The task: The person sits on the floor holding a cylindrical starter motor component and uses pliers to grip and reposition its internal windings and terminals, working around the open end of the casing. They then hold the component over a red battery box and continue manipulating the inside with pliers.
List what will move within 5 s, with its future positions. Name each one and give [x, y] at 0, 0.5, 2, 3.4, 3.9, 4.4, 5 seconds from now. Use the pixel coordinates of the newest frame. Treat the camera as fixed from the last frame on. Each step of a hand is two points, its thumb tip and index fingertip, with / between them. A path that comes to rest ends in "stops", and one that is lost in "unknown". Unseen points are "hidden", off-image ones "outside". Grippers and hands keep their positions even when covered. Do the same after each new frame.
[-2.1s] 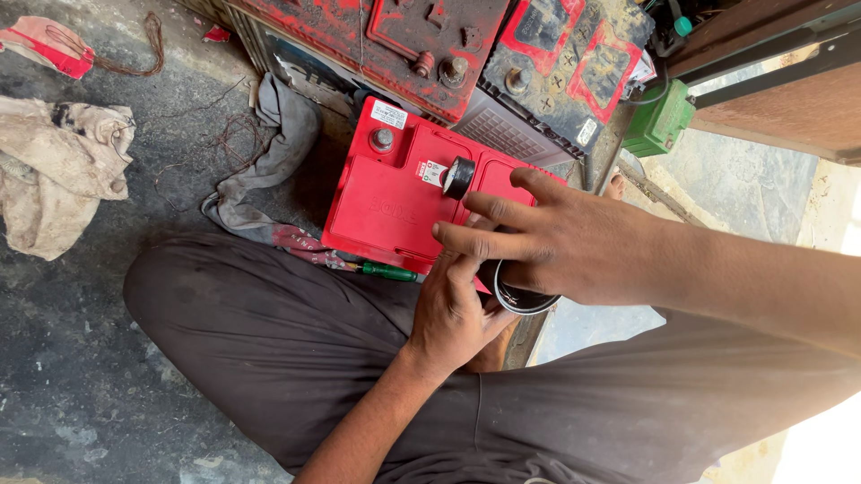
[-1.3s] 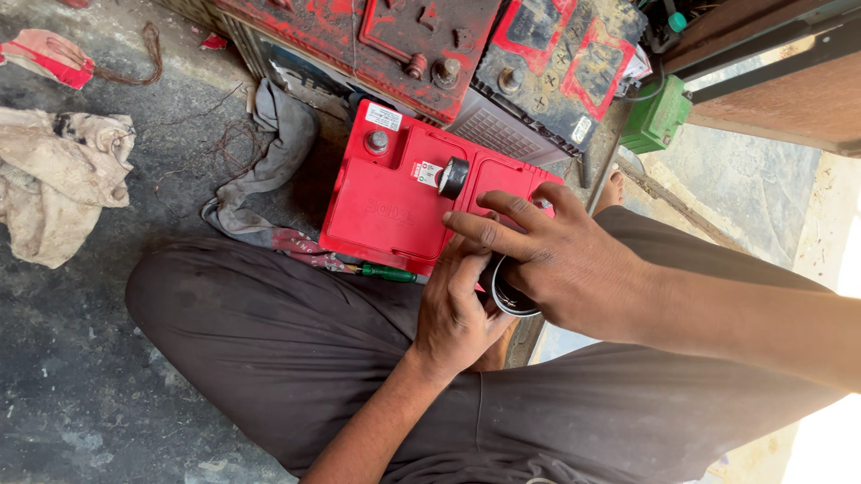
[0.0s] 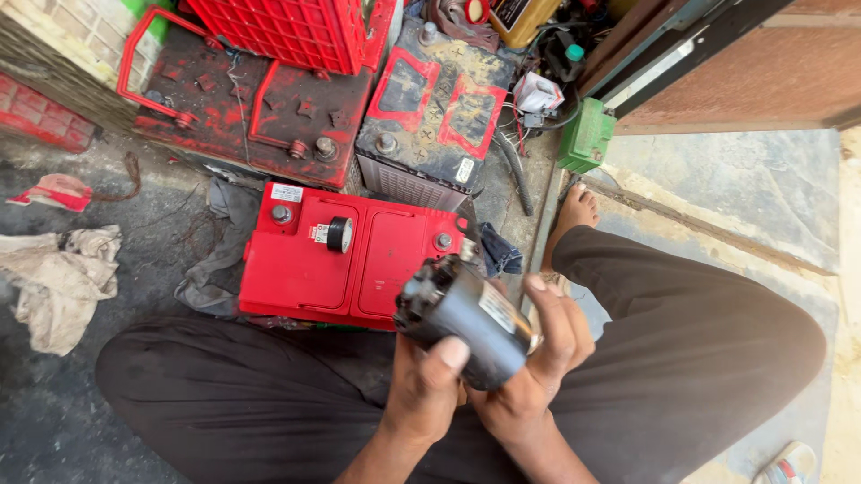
black cylindrical starter motor casing: [465, 324] [506, 334] hidden [138, 320] [264, 348] [381, 420] [418, 398]
pink-handled pliers: hidden hidden hidden outside outside outside [455, 451]
left hand: [459, 346]/[466, 280] [524, 376]/[480, 295] outside [2, 334]/[158, 241] [217, 354]/[288, 301] [357, 405]/[392, 399] [406, 388]/[414, 379]
right hand: [464, 335]/[487, 305] [491, 344]/[511, 297] outside outside/[466, 471] outside outside outside/[469, 454]

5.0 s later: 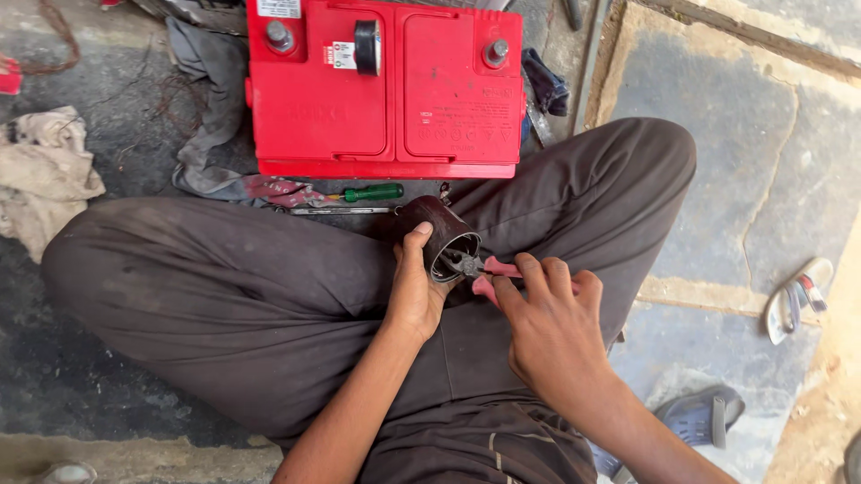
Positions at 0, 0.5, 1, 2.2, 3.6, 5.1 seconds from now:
black cylindrical starter motor casing: [437, 238] [444, 239] [450, 238] [467, 273] [464, 278] [459, 303]
pink-handled pliers: [487, 274] [488, 265] [492, 267] [510, 307] [488, 314] [481, 335]
left hand: [422, 225]/[429, 222] [426, 226]/[434, 220] [436, 226]/[439, 217] [475, 270]/[449, 255] [455, 307]/[427, 243] [451, 324]/[433, 262]
right hand: [528, 324]/[503, 273] [531, 316]/[507, 273] [531, 308]/[515, 285] [552, 357]/[542, 309] [530, 354]/[529, 319] [483, 347]/[513, 343]

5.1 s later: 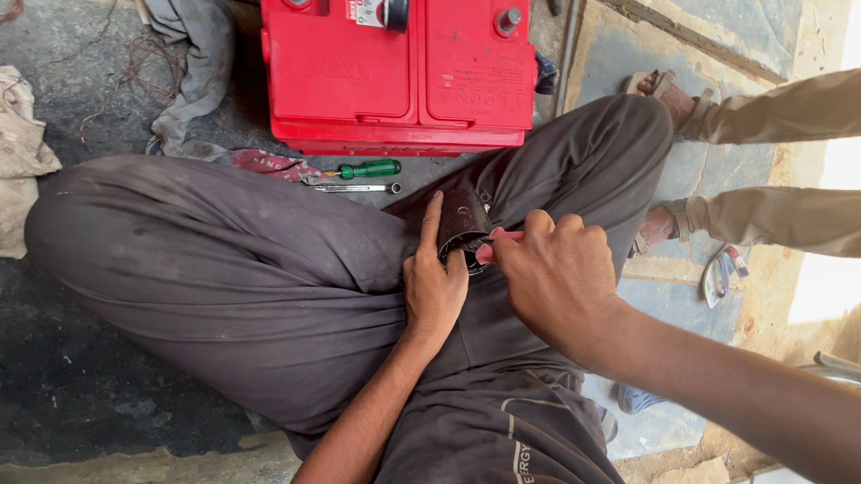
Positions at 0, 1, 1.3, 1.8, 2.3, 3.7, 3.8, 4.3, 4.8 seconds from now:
pink-handled pliers: [490, 246] [504, 255] [501, 254] [493, 260] [486, 264] [505, 261] [499, 258] stops
left hand: [453, 249]/[434, 188] [461, 258]/[426, 192] [462, 258]/[427, 191] [461, 258]/[422, 200] stops
right hand: [493, 255]/[519, 252] [531, 302]/[532, 285] [526, 304]/[530, 281] [520, 297]/[529, 287] [503, 312]/[511, 290] [540, 306]/[520, 257] [530, 301]/[515, 253] [529, 295]/[529, 279] [526, 304]/[507, 300]

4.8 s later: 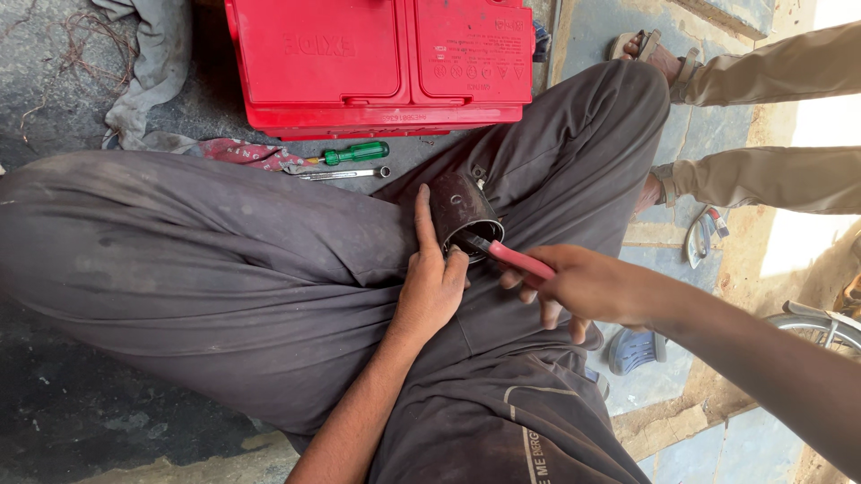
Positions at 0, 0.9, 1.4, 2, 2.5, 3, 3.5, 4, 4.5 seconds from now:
pink-handled pliers: [500, 251] [498, 229] [494, 227] [490, 222] [501, 220] [491, 224] [491, 225] stops
left hand: [457, 253]/[416, 187] [462, 255]/[408, 185] [462, 253]/[408, 184] [461, 252]/[406, 182] [462, 246]/[413, 180] [462, 241]/[408, 181] [458, 253]/[408, 191] [458, 250]/[407, 183] [452, 229]/[407, 175]
right hand: [532, 292]/[512, 288] [550, 274]/[519, 219] [560, 260]/[556, 222] [571, 243]/[563, 216] [542, 241]/[552, 215] [536, 243]/[479, 194] [513, 243]/[487, 183] [524, 245]/[508, 190] [532, 249]/[548, 228]

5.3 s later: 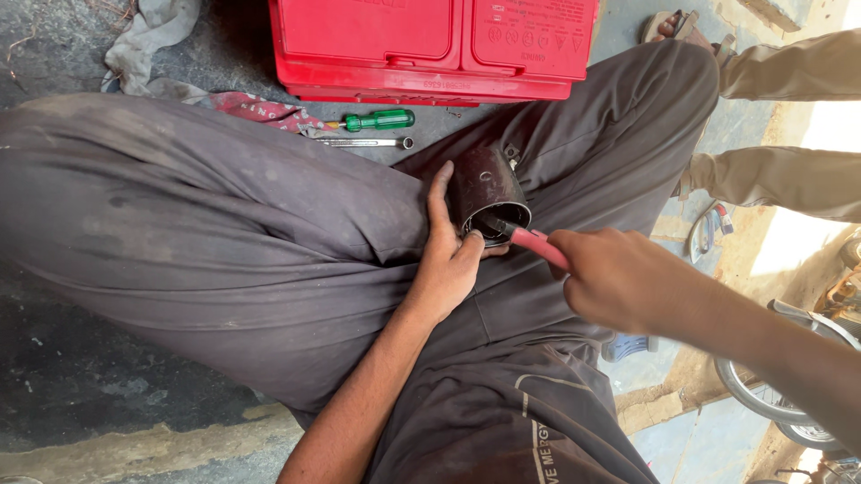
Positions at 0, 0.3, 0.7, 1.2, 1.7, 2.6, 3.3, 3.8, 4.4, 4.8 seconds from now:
pink-handled pliers: [522, 238] [527, 241] [522, 244] [513, 247] [539, 273] [525, 259] [543, 253] [530, 246] [532, 250] [570, 278]
right hand: [578, 277]/[557, 258] [571, 289]/[552, 277] [569, 283]/[554, 285] [563, 289]/[551, 282] [582, 361]/[540, 295] [573, 315]/[522, 275] [594, 318]/[578, 270] [580, 301]/[564, 249] [575, 302]/[566, 284] [644, 341]/[591, 279]

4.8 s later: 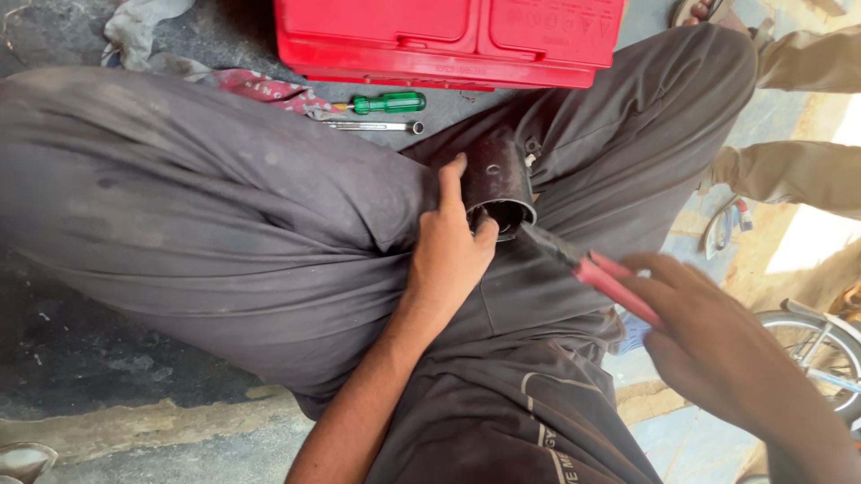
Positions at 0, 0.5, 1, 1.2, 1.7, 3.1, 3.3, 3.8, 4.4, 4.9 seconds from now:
black cylindrical starter motor casing: [498, 186] [472, 191] [450, 187] [444, 188] [468, 191] [456, 178] [452, 181] [451, 186] [450, 189] [426, 183]
pink-handled pliers: [587, 268] [537, 315] [531, 311] [527, 311] [554, 322] [528, 221] [515, 224] [509, 235] [514, 230] [491, 228]
left hand: [487, 217]/[458, 156] [465, 211]/[435, 180] [437, 199]/[433, 193] [438, 195]/[427, 198] [462, 178]/[452, 145] [434, 205]/[477, 132] [430, 205]/[475, 137] [434, 225]/[464, 144] [428, 232]/[460, 153] [388, 215]/[445, 144]
right hand: [661, 337]/[609, 270] [577, 370]/[540, 308] [556, 349]/[533, 301] [550, 349]/[528, 304] [587, 360]/[554, 347] [539, 282]/[539, 217] [524, 290]/[527, 235] [520, 309]/[521, 238] [519, 298]/[527, 265] [510, 285]/[523, 240]

